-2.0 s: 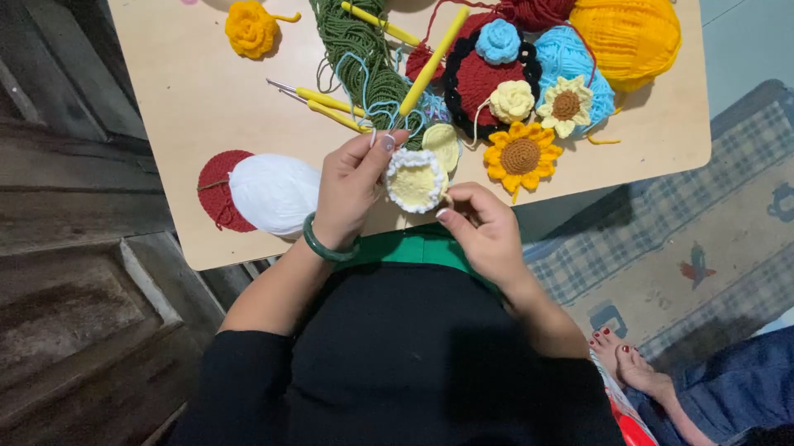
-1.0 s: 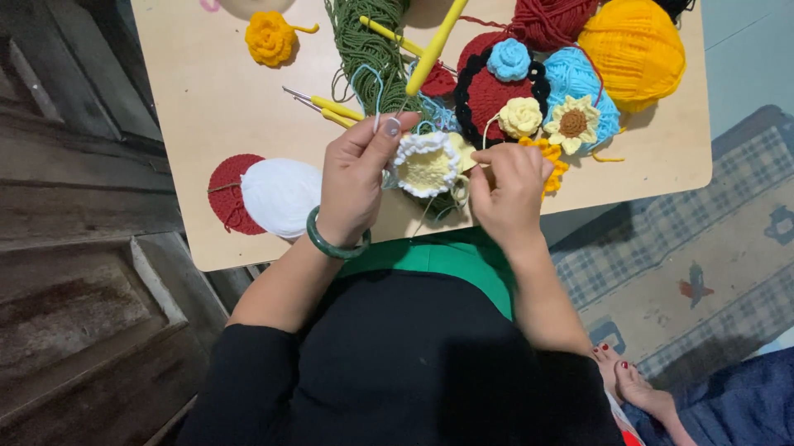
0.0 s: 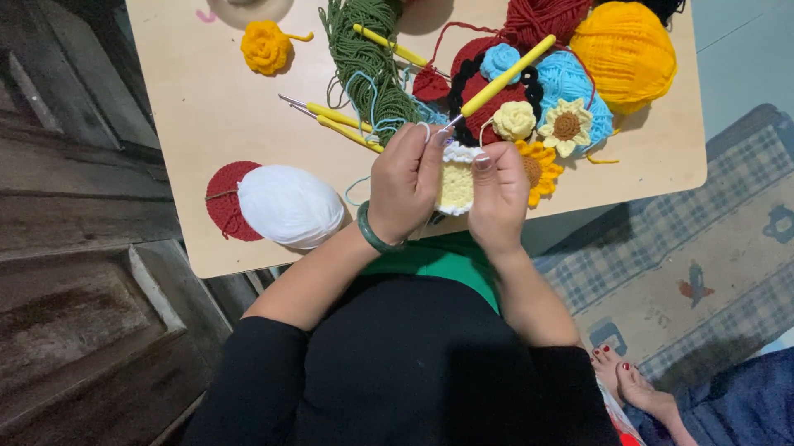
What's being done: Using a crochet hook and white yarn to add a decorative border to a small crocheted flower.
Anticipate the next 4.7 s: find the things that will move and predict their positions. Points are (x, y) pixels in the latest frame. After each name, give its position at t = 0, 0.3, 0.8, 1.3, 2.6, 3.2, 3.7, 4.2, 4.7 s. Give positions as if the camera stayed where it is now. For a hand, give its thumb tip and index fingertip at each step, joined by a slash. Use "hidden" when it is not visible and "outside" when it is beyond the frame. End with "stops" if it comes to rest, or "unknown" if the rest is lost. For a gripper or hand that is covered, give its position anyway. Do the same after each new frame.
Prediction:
pale yellow crocheted flower with white border: (455, 180) (457, 174) (458, 166) (459, 166) (453, 205) (472, 203) (490, 198) (506, 226) (504, 219)
yellow-handled crochet hook: (499, 83) (501, 77) (498, 60) (505, 66) (540, 170) (558, 198) (549, 220) (584, 208) (593, 215)
left hand: (440, 136)/(450, 139) (439, 129)/(445, 140) (433, 117)/(446, 119) (436, 115)/(449, 113) (474, 168)/(478, 178) (486, 193)/(495, 110) (503, 204)/(510, 111) (465, 211)/(463, 209) (475, 225)/(482, 204)
right hand: (493, 153)/(479, 169) (499, 153)/(486, 157) (449, 192)/(485, 135) (473, 172)/(501, 132) (515, 165)/(507, 150) (524, 184)/(524, 177) (515, 196)/(520, 189) (560, 208)/(563, 197) (556, 204)/(558, 197)

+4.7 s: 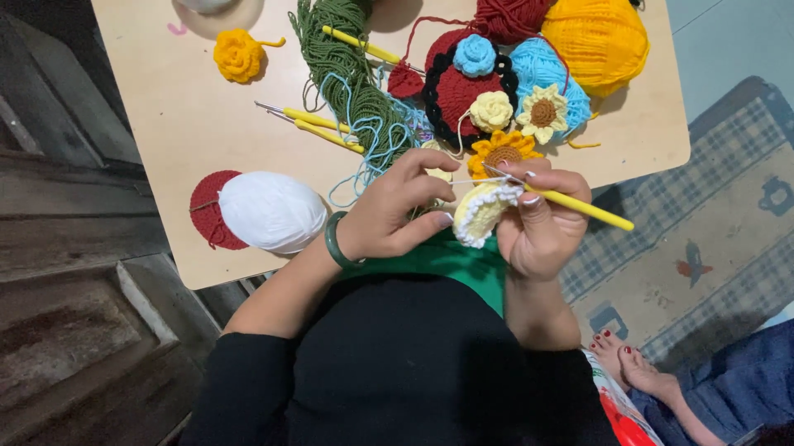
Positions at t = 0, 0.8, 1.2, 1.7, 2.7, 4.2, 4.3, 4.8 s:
pale yellow crocheted flower with white border: (481, 212) (459, 201) (458, 197) (455, 200) (443, 201) (434, 188) (434, 190) (447, 207)
yellow-handled crochet hook: (568, 202) (536, 202) (532, 193) (528, 189) (564, 218) (496, 249) (500, 246) (508, 249)
left hand: (451, 220)/(457, 199) (468, 202)/(477, 150) (465, 196)/(474, 144) (463, 195)/(462, 122) (450, 196)/(448, 129) (445, 181)/(439, 121) (446, 187)/(436, 120) (466, 205)/(447, 121)
right hand: (530, 194)/(533, 186) (514, 200)/(516, 192) (517, 191)/(516, 181) (516, 186)/(516, 179) (513, 214)/(510, 208) (466, 213)/(452, 204) (466, 209)/(455, 202) (480, 218)/(478, 208)

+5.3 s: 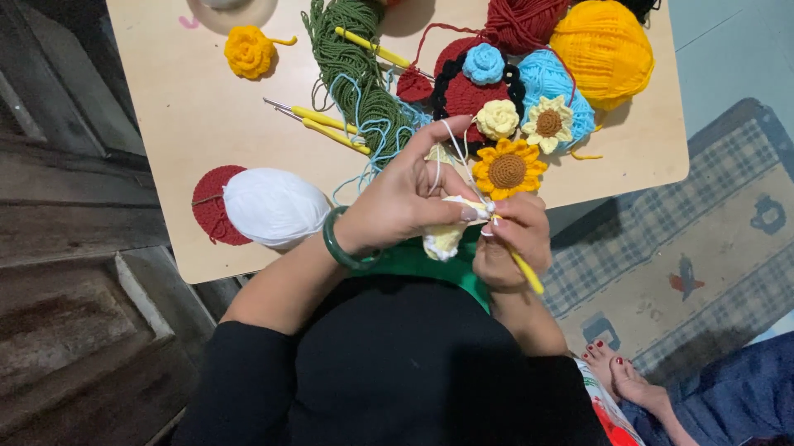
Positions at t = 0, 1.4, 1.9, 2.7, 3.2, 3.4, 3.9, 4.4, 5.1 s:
pale yellow crocheted flower with white border: (452, 227) (450, 194) (456, 219) (460, 211) (460, 213) (461, 213) (460, 222) (469, 237) (468, 220)
yellow-handled crochet hook: (515, 255) (558, 242) (544, 252) (540, 240) (534, 239) (535, 239) (535, 243) (545, 216) (547, 235)
left hand: (479, 220)/(471, 117) (473, 215)/(487, 114) (490, 221)/(482, 118) (484, 213)/(455, 111) (487, 204)/(444, 100) (490, 208)/(441, 97) (484, 219)/(441, 109) (442, 201)/(439, 176) (462, 213)/(482, 179)
right hand: (491, 225)/(488, 223) (529, 249)/(511, 228) (519, 254)/(506, 232) (529, 233)/(513, 227) (521, 226)/(515, 222) (518, 226)/(514, 219) (515, 232)/(499, 221) (541, 215)/(524, 209) (531, 230)/(515, 222)

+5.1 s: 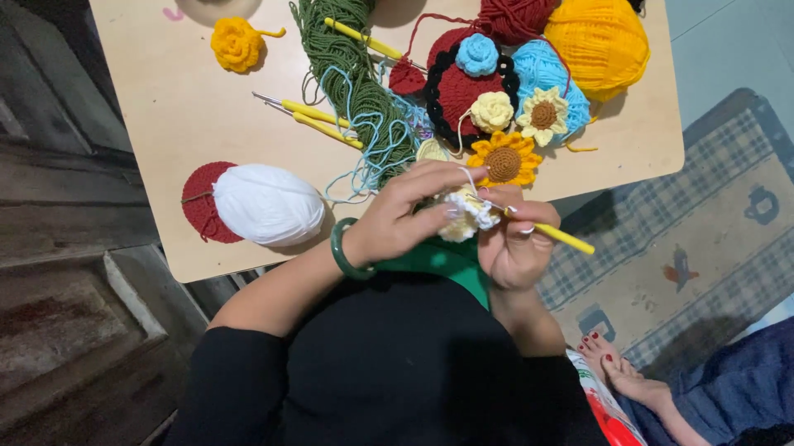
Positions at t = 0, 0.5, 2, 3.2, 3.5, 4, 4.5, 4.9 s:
pale yellow crocheted flower with white border: (466, 214) (459, 228) (458, 218) (445, 230) (441, 231) (436, 231) (439, 228) (455, 218)
yellow-handled crochet hook: (546, 229) (526, 239) (526, 237) (539, 232) (544, 246) (544, 254) (545, 242) (528, 227)
left hand: (460, 207)/(480, 172) (484, 214)/(486, 154) (474, 215)/(485, 137) (468, 226)/(490, 152) (464, 231)/(497, 161) (450, 230)/(499, 182) (450, 226)/(497, 176) (475, 221)/(503, 150)
right hand: (530, 224)/(513, 216) (509, 234)/(499, 217) (508, 225)/(507, 222) (528, 227)/(521, 223) (526, 245)/(512, 237) (515, 250)/(503, 244) (525, 237)/(510, 232) (517, 219)/(514, 209)

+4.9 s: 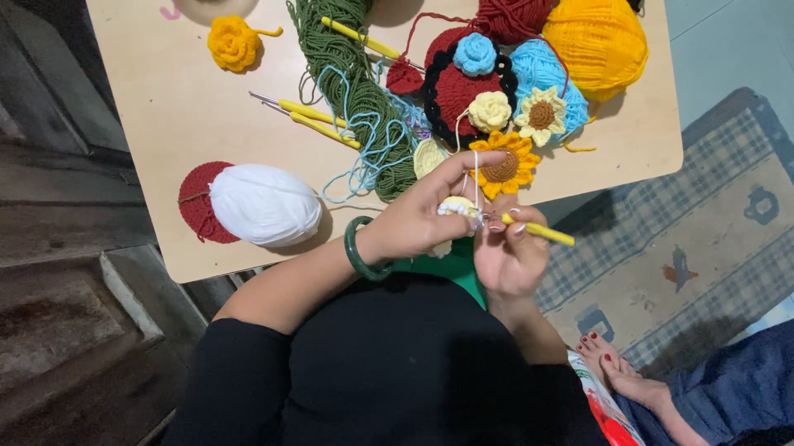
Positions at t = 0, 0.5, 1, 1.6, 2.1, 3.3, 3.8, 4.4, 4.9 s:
pale yellow crocheted flower with white border: (454, 218) (466, 217) (452, 227) (444, 228) (471, 220) (453, 228) (458, 230) (438, 227) (469, 224)
yellow-handled crochet hook: (527, 227) (497, 254) (526, 245) (536, 246) (509, 247) (536, 234) (530, 235) (541, 241) (520, 241)
left hand: (474, 221)/(502, 149) (485, 217)/(502, 155) (477, 228)/(491, 140) (464, 230)/(497, 149) (487, 224)/(513, 147) (475, 226)/(516, 147) (490, 228)/(522, 141) (465, 221)/(511, 156) (496, 229)/(521, 148)
right hand: (516, 218)/(513, 209) (488, 240)/(479, 237) (517, 246)/(514, 243) (533, 248)/(526, 244) (494, 240)/(495, 239) (536, 237)/(534, 229) (526, 238)/(527, 234) (539, 242)/(536, 241) (499, 243)/(502, 230)

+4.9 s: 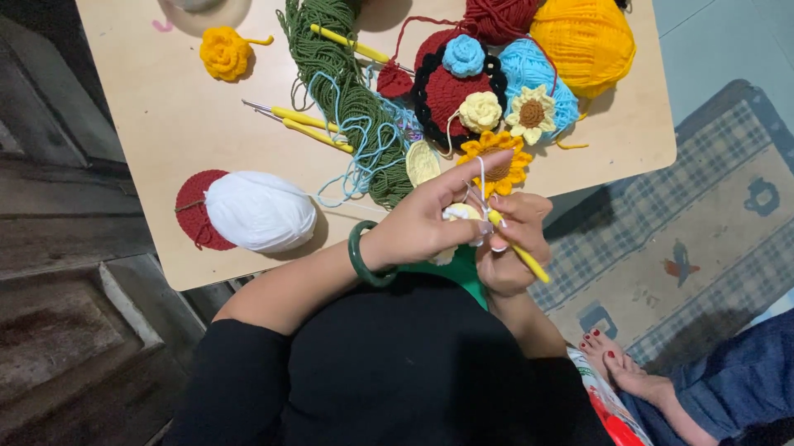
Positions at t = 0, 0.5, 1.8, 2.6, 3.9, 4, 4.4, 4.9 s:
pale yellow crocheted flower with white border: (460, 224) (470, 216) (450, 212) (447, 206) (457, 225) (456, 222) (457, 219) (460, 211)
yellow-handled crochet hook: (512, 240) (534, 218) (555, 226) (519, 265) (560, 253) (565, 248) (559, 234) (543, 246)
left hand: (486, 229)/(509, 148) (474, 206)/(490, 138) (460, 209)/(456, 122) (458, 203)/(458, 135) (479, 221)/(474, 106) (474, 220)/(475, 115) (473, 221)/(480, 119) (490, 223)/(483, 129)
right hand: (492, 242)/(494, 229) (538, 221)/(528, 212) (547, 229)/(530, 224) (494, 259)/(493, 242) (556, 269)/(533, 249) (563, 259)/(542, 241) (563, 245)/(542, 228) (543, 252)/(526, 238)

